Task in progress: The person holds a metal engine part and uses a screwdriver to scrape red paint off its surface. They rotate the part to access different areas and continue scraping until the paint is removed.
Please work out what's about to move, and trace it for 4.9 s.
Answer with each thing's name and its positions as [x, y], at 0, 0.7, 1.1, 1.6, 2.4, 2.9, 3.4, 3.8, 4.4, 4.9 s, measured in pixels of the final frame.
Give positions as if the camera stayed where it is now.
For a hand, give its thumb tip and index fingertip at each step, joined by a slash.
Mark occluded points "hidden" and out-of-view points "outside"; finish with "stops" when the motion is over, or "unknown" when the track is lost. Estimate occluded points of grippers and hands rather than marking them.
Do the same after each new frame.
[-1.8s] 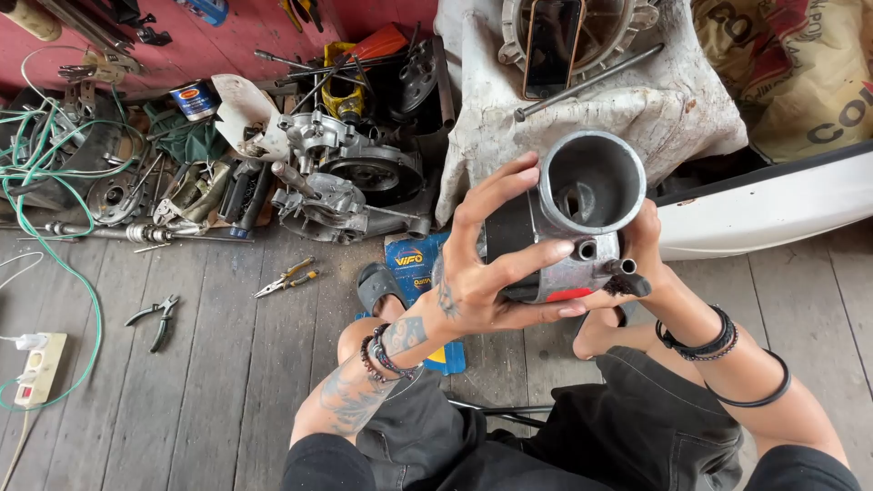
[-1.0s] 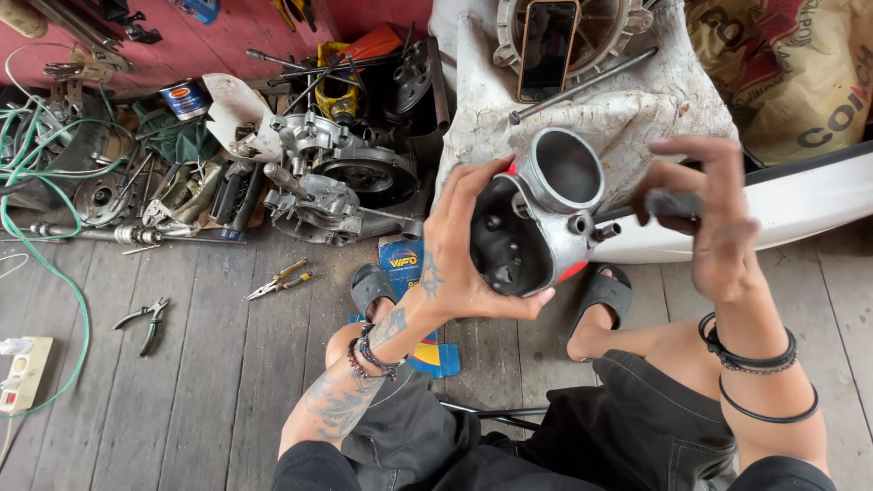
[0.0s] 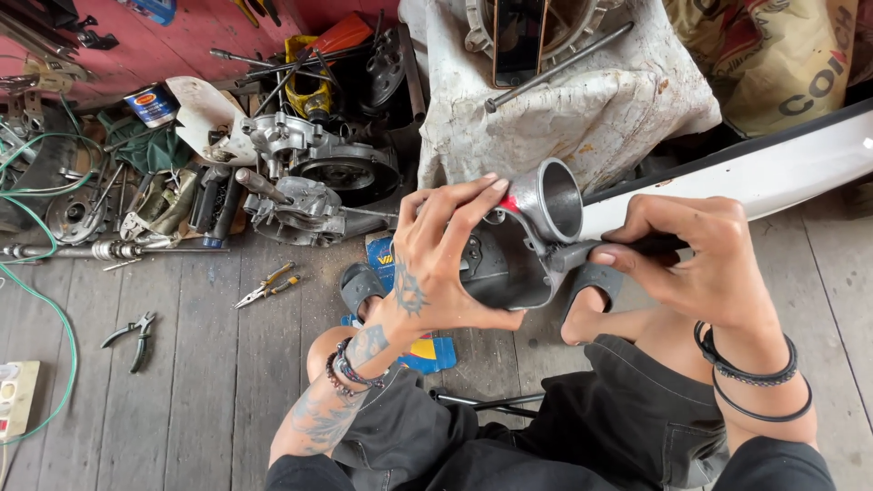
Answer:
metal engine housing with red paint: [513, 239] [496, 209] [477, 210] [455, 207] [476, 199] [483, 203] [476, 204] [492, 205] [481, 194] [401, 209]
dark-handled wire brush: [614, 250] [626, 207] [566, 224] [558, 230] [574, 231] [568, 239] [555, 267] [542, 288] [561, 242] [563, 190]
left hand: [528, 297]/[502, 189] [518, 260]/[472, 156] [514, 232]/[480, 157] [484, 237]/[485, 157] [501, 237]/[453, 157] [509, 255]/[459, 164] [504, 257]/[449, 171] [516, 269]/[457, 161] [509, 256]/[459, 155] [442, 210]/[353, 165]
right hand: [594, 246]/[635, 256] [624, 217]/[634, 207] [564, 224]/[582, 240] [548, 230]/[570, 253] [576, 237]/[592, 242] [572, 238]/[585, 243] [555, 269]/[573, 276] [542, 290]/[550, 286] [561, 265]/[594, 264] [570, 199]/[570, 188]

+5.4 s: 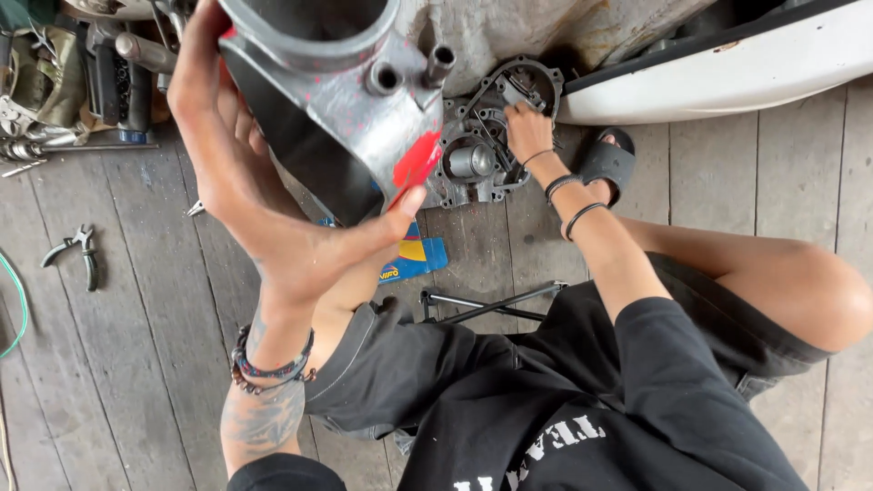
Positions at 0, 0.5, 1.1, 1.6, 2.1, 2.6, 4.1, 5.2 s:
metal engine housing with red paint: [348, 95] [366, 99] [403, 143] [568, 233] [643, 264] [629, 270] [612, 311] [623, 313]
flathead screwdriver with blue and amber handle: hidden hidden hidden outside outside outside [834, 431] [846, 433]
left hand: [424, 182]/[205, 20] [440, 177]/[243, 18] [476, 168]/[313, 53] [566, 367]/[520, 106] [647, 384]/[622, 123] [634, 367]/[643, 149] [621, 428]/[681, 199] [627, 425]/[692, 203]
right hand: [516, 120]/[509, 119] [498, 151]/[501, 152] [561, 68]/[587, 38] outside [860, 436]/[814, 312] outside/[786, 399] [706, 407]/[691, 378] [711, 402]/[699, 373]

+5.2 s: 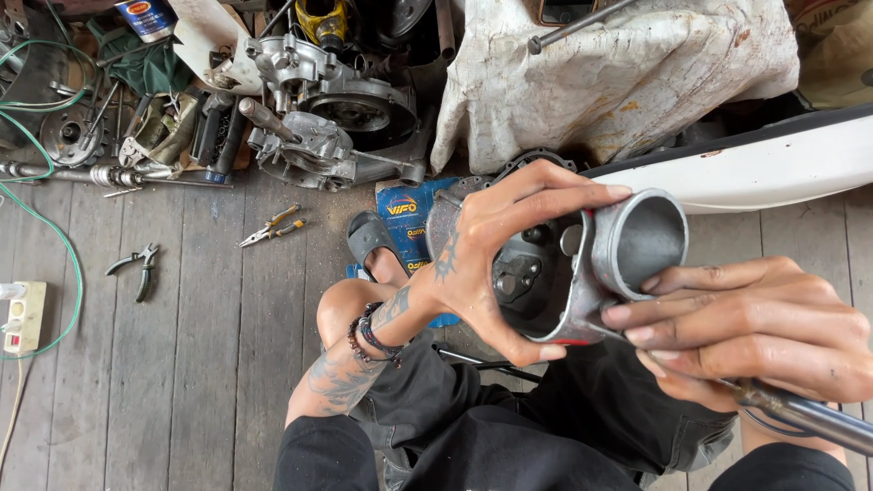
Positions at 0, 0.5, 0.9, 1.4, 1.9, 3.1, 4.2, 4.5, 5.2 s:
metal engine housing with red paint: [570, 266] [571, 272] [572, 271] [567, 258] [554, 243] [548, 239] [551, 241] [543, 238] [553, 230]
flathead screwdriver with blue and amber handle: [747, 391] [756, 401] [757, 394] [726, 402] [702, 364] [709, 351] [681, 358] [692, 349] [747, 356]
left hand: [573, 354]/[611, 194] [569, 358]/[618, 204] [575, 350]/[616, 198] [587, 330]/[609, 186] [587, 321]/[589, 170] [594, 319]/[569, 158] [595, 324]/[564, 164] [591, 317]/[557, 164] [576, 319]/[550, 157]
right hand: [652, 373]/[642, 347] [659, 390]/[651, 367] [658, 380]/[664, 364] [636, 364]/[651, 348] [628, 316]/[650, 314] [628, 295]/[666, 312] [624, 303]/[647, 305] [625, 292]/[648, 304] [656, 286]/[687, 305]

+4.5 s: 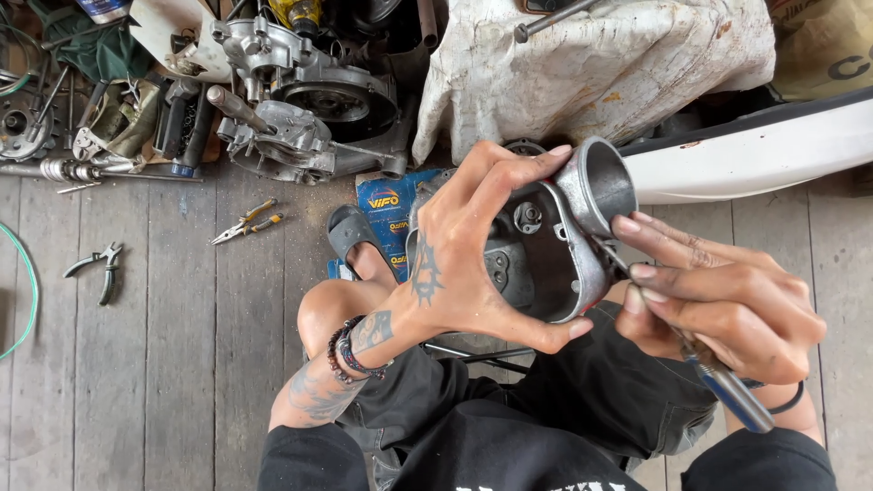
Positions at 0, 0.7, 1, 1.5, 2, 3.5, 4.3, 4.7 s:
metal engine housing with red paint: [543, 239] [553, 230] [564, 246] [557, 261] [560, 258] [529, 212] [590, 131] [651, 116]
flathead screwdriver with blue and amber handle: [693, 348] [747, 354] [762, 353] [760, 362] [745, 364] [698, 231] [724, 171] [801, 137]
left hand: [592, 318]/[558, 162] [576, 320]/[551, 154] [567, 345]/[560, 168] [560, 354]/[567, 176] [565, 356]/[572, 169] [527, 248]/[487, 123] [469, 116]/[483, 120] [509, 122]/[524, 157]
right hand: [625, 291]/[648, 302] [655, 284]/[686, 303] [658, 316]/[685, 315] [660, 327]/[694, 319] [659, 313]/[693, 324] [670, 193]/[614, 218] [683, 122]/[662, 128] [755, 80]/[724, 87]

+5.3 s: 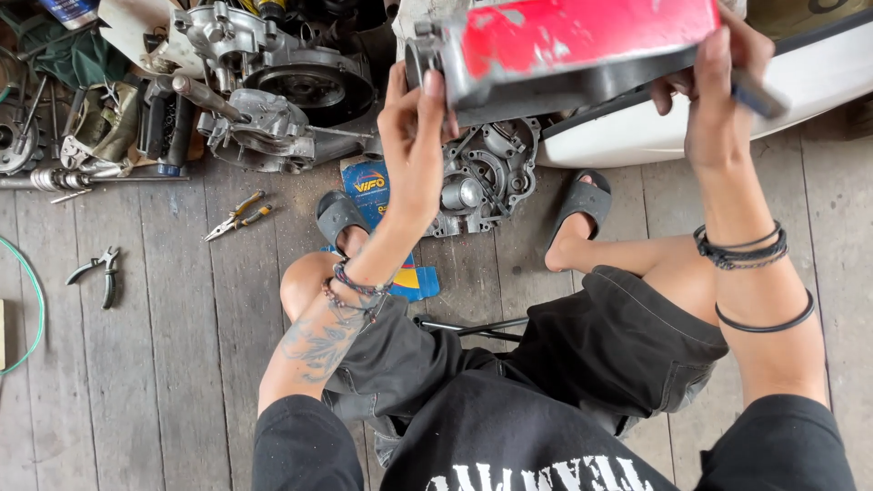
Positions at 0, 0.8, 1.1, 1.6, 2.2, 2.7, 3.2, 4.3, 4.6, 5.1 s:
metal engine housing with red paint: [573, 52] [539, 95] [532, 96] [542, 141] [532, 190] [481, 177] [496, 133] [568, 63] [536, 148] [561, 172]
flathead screwdriver with blue and amber handle: [747, 90] [710, 178] [686, 112] [642, 114] [501, 266] [629, 130] [575, 184] outside [682, 146] [698, 150]
left hand: [434, 84]/[451, 140] [435, 163]/[377, 37] [490, 191]/[446, 116] [517, 211]/[482, 139] [508, 200]/[515, 189] [409, 124]/[438, 147] [454, 82]/[460, 113] [565, 166]/[495, 129] [507, 256]/[458, 196] [342, 315]/[332, 311]
right hand: [718, 43]/[707, 13] [668, 131]/[687, 58] [667, 64]/[580, 63] [570, 142]/[553, 138] [500, 217]/[488, 240] [587, 80]/[565, 102] [523, 159]/[534, 165] outside/[847, 37] [606, 180]/[628, 50] [627, 157]/[645, 127]

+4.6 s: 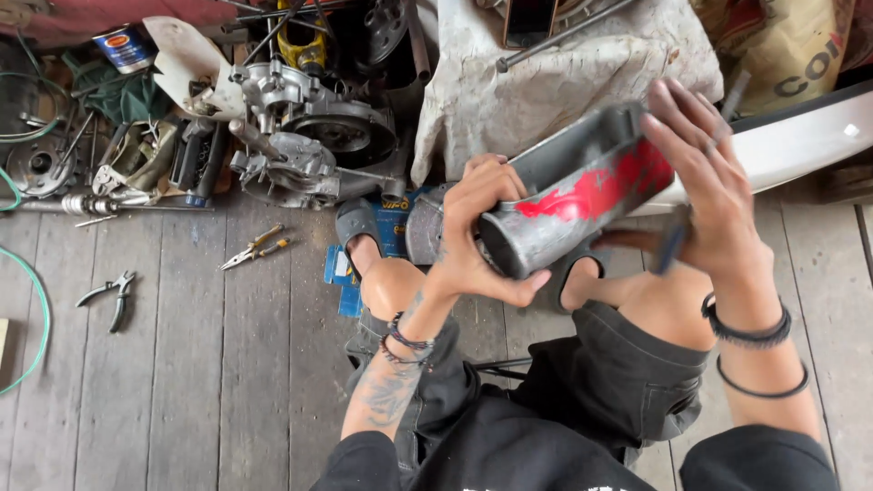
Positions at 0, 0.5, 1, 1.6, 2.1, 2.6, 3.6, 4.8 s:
metal engine housing with red paint: [573, 188] [584, 211] [605, 214] [616, 218] [528, 200] [539, 217] [553, 173] [552, 230]
flathead screwdriver with blue and amber handle: [689, 191] [699, 197] [719, 206] [735, 257] [804, 393] [852, 281] [683, 287] [636, 277]
left hand: [550, 272]/[506, 224] [376, 334]/[367, 331] [336, 227]/[316, 231] [590, 266]/[547, 193] [510, 251]/[450, 192] [524, 280]/[467, 211] [534, 235]/[504, 194] [551, 279]/[504, 235]
right hand: [628, 216]/[645, 118] [640, 201]/[654, 178] [658, 218]/[675, 184] [665, 267]/[706, 193] [746, 372]/[774, 365] [855, 252]/[845, 244] [612, 280]/[597, 270] [573, 261]/[572, 258]

